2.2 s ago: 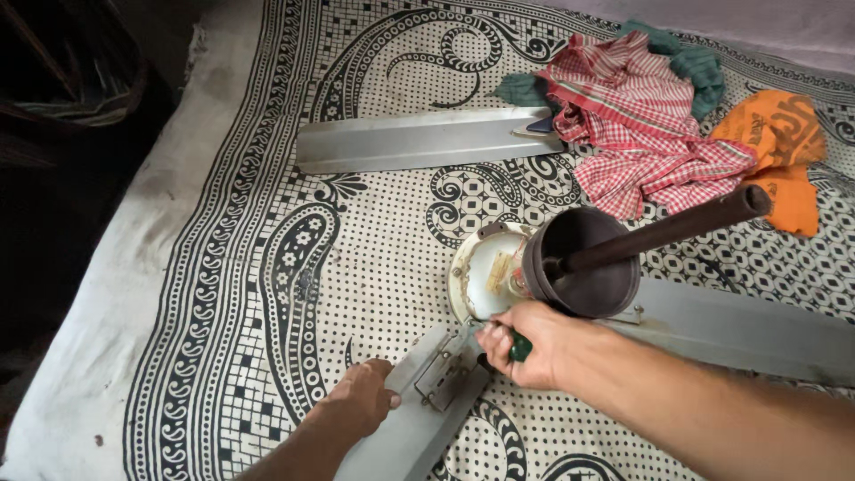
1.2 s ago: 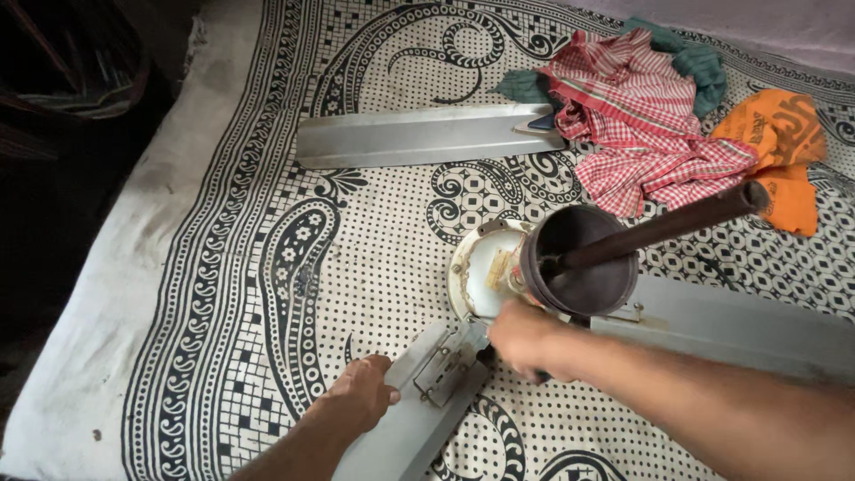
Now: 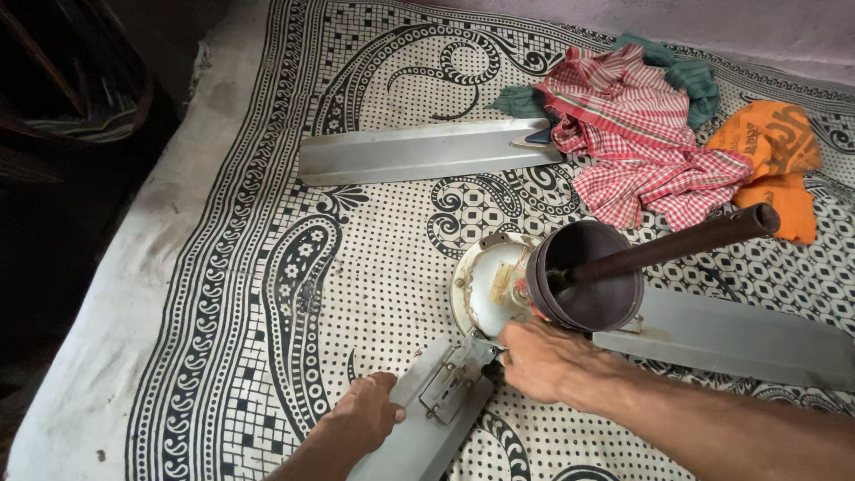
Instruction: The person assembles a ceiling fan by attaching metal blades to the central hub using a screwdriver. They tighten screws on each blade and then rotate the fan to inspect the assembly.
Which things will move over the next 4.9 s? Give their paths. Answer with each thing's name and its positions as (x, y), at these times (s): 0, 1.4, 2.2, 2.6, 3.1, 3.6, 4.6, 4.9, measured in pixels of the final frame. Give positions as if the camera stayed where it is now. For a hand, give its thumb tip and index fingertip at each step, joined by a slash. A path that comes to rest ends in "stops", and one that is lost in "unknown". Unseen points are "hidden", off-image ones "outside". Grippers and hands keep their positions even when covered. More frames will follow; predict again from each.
green-handled screwdriver: (502, 350) (519, 366) (512, 348) (512, 348) (502, 350) (498, 340) stops
right hand: (507, 361)/(510, 340) (495, 343)/(499, 351) (507, 360)/(514, 343) (513, 365)/(516, 340) (522, 362)/(526, 363) (505, 359)/(514, 354) (501, 355)/(510, 348) (504, 342)/(505, 336)

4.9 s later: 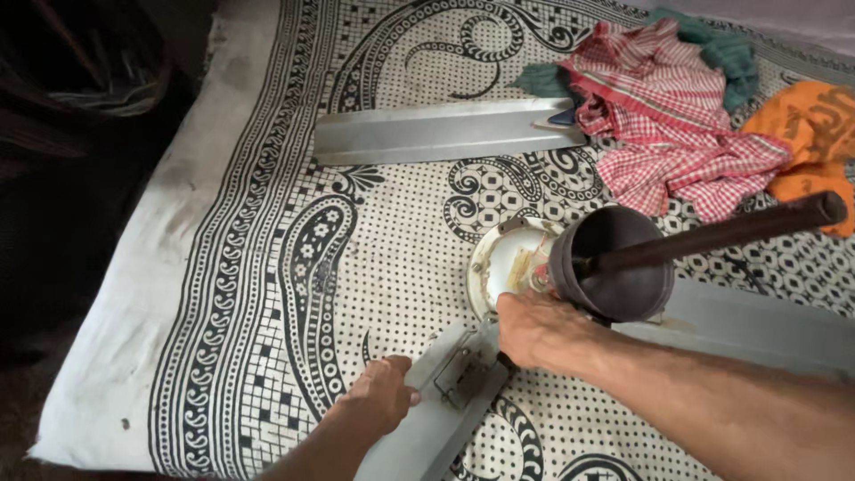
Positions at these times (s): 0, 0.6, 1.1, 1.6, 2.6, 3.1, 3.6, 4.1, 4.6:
green-handled screwdriver: (507, 335) (506, 333) (506, 329) (544, 362) (493, 324) (552, 360) (547, 357) (551, 367) (504, 332)
left hand: (417, 393)/(405, 377) (413, 397)/(400, 388) (417, 398)/(406, 381) (411, 401)/(378, 391) (414, 397)/(399, 375) (410, 397)/(391, 386) (416, 401)/(397, 390) (419, 398)/(396, 405) (417, 409)/(390, 398)
right hand: (518, 333)/(519, 327) (518, 346)/(534, 344) (515, 342)/(538, 346) (517, 339)/(514, 352) (536, 358)/(536, 361) (507, 343)/(520, 360) (513, 342)/(512, 361) (510, 343)/(524, 364) (545, 356)/(546, 360)

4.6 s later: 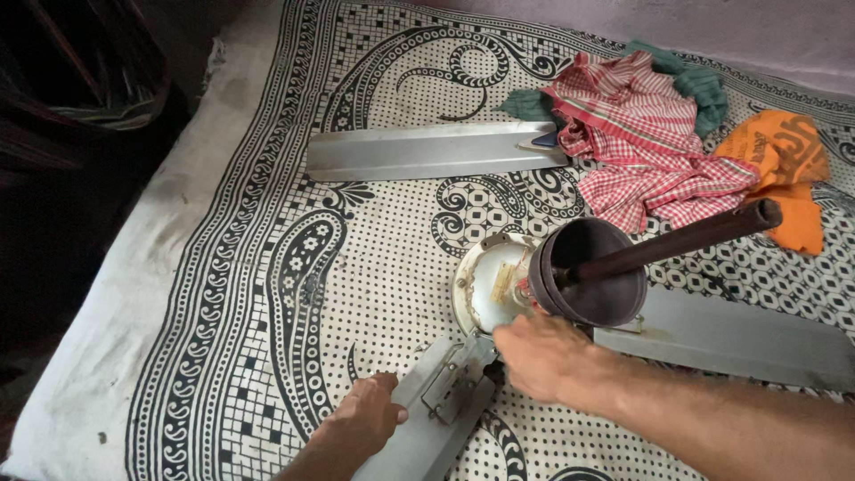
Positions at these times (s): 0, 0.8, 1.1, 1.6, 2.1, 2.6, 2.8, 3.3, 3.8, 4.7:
green-handled screwdriver: (492, 335) (528, 365) (522, 359) (527, 351) (527, 364) (496, 342) (495, 342) (486, 332) (523, 369) (529, 354)
left hand: (405, 412)/(379, 401) (404, 410)/(389, 389) (399, 405)/(383, 397) (405, 402)/(389, 387) (397, 414)/(386, 401) (399, 406)/(389, 385) stops
right hand: (530, 359)/(532, 363) (500, 348)/(497, 356) (492, 348)/(498, 352) (495, 337)/(491, 350) (512, 360)/(520, 374) (535, 366)/(518, 306) (514, 350)/(522, 339) (506, 354)/(517, 351) (489, 337)/(497, 361) (497, 342)/(504, 349)

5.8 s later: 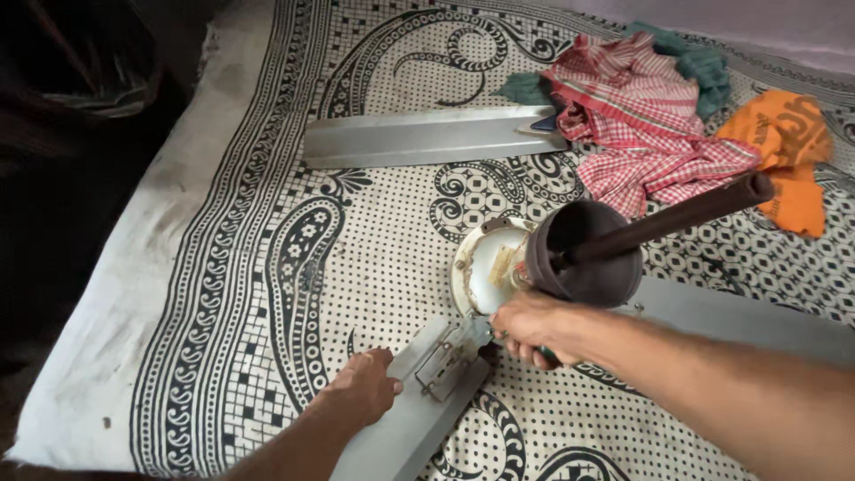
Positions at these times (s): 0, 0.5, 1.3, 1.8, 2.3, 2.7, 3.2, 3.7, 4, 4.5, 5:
green-handled screwdriver: (526, 343) (497, 325) (499, 321) (502, 322) (521, 332) (526, 359) (481, 315) (528, 344) (507, 351) (490, 319) (523, 348)
left hand: (404, 375)/(392, 352) (405, 380)/(393, 369) (406, 381)/(396, 369) (403, 383)/(391, 368) (401, 381)/(387, 372) (404, 383)/(393, 369) (402, 382)/(389, 368) (400, 380)/(391, 366) (405, 382)/(391, 370) (401, 383)/(388, 373) (408, 374)/(397, 350)
right hand: (497, 324)/(502, 338) (515, 344)/(530, 339) (498, 325)/(516, 351) (502, 322)/(524, 352) (503, 320)/(495, 328) (500, 349)/(514, 348) (497, 338)/(510, 352) (502, 326)/(507, 338) (512, 369)/(525, 306) (522, 342)/(522, 334) (492, 332)/(501, 340)

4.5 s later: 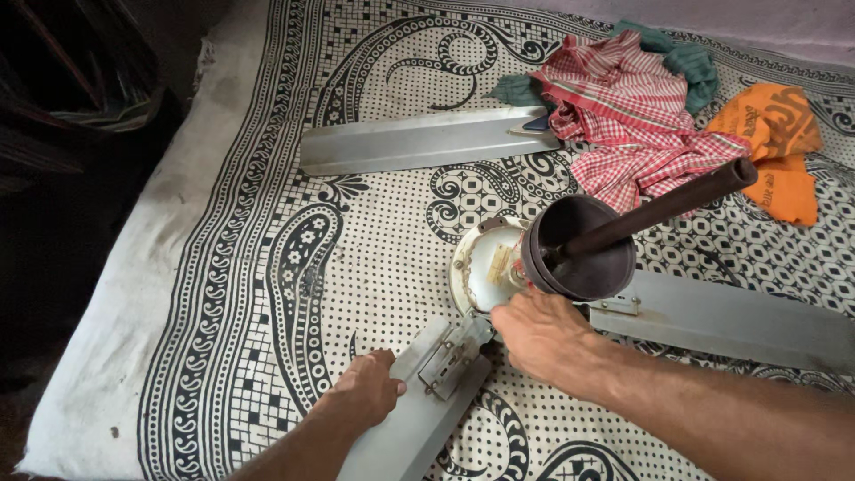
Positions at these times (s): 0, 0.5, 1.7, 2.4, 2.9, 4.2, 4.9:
green-handled screwdriver: (488, 317) (522, 345) (525, 324) (494, 317) (529, 353) (525, 344) (493, 331)
left hand: (402, 383)/(389, 374) (408, 374)/(397, 350) (405, 381)/(392, 367) (405, 383)/(391, 367) (406, 383)/(393, 364) (405, 385)/(391, 370) (406, 385)/(393, 376)
right hand: (520, 338)/(520, 330) (490, 329)/(499, 337) (506, 310)/(497, 324) (520, 340)/(528, 334) (509, 331)/(509, 356) (495, 324)/(502, 341) (509, 343)/(519, 359)

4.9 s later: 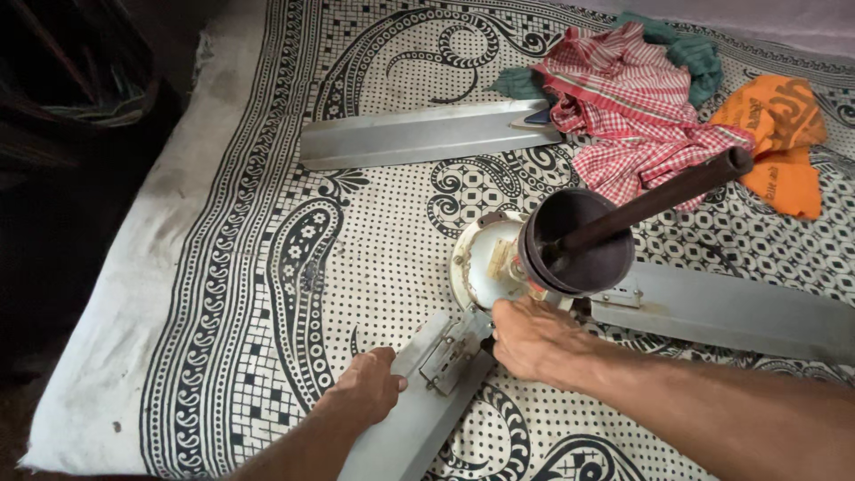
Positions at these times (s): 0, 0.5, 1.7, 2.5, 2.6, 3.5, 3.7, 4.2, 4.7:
green-handled screwdriver: (492, 325) (519, 347) (513, 316) (511, 318) (507, 315) (516, 330) (503, 321) (487, 309) (484, 307)
right hand: (508, 337)/(517, 353) (489, 322)/(497, 340) (506, 324)/(511, 316) (502, 328)/(512, 318) (504, 326)/(511, 313) (486, 310)/(493, 327) (492, 346)/(522, 352) (515, 336)/(519, 330) (492, 327)/(505, 316)

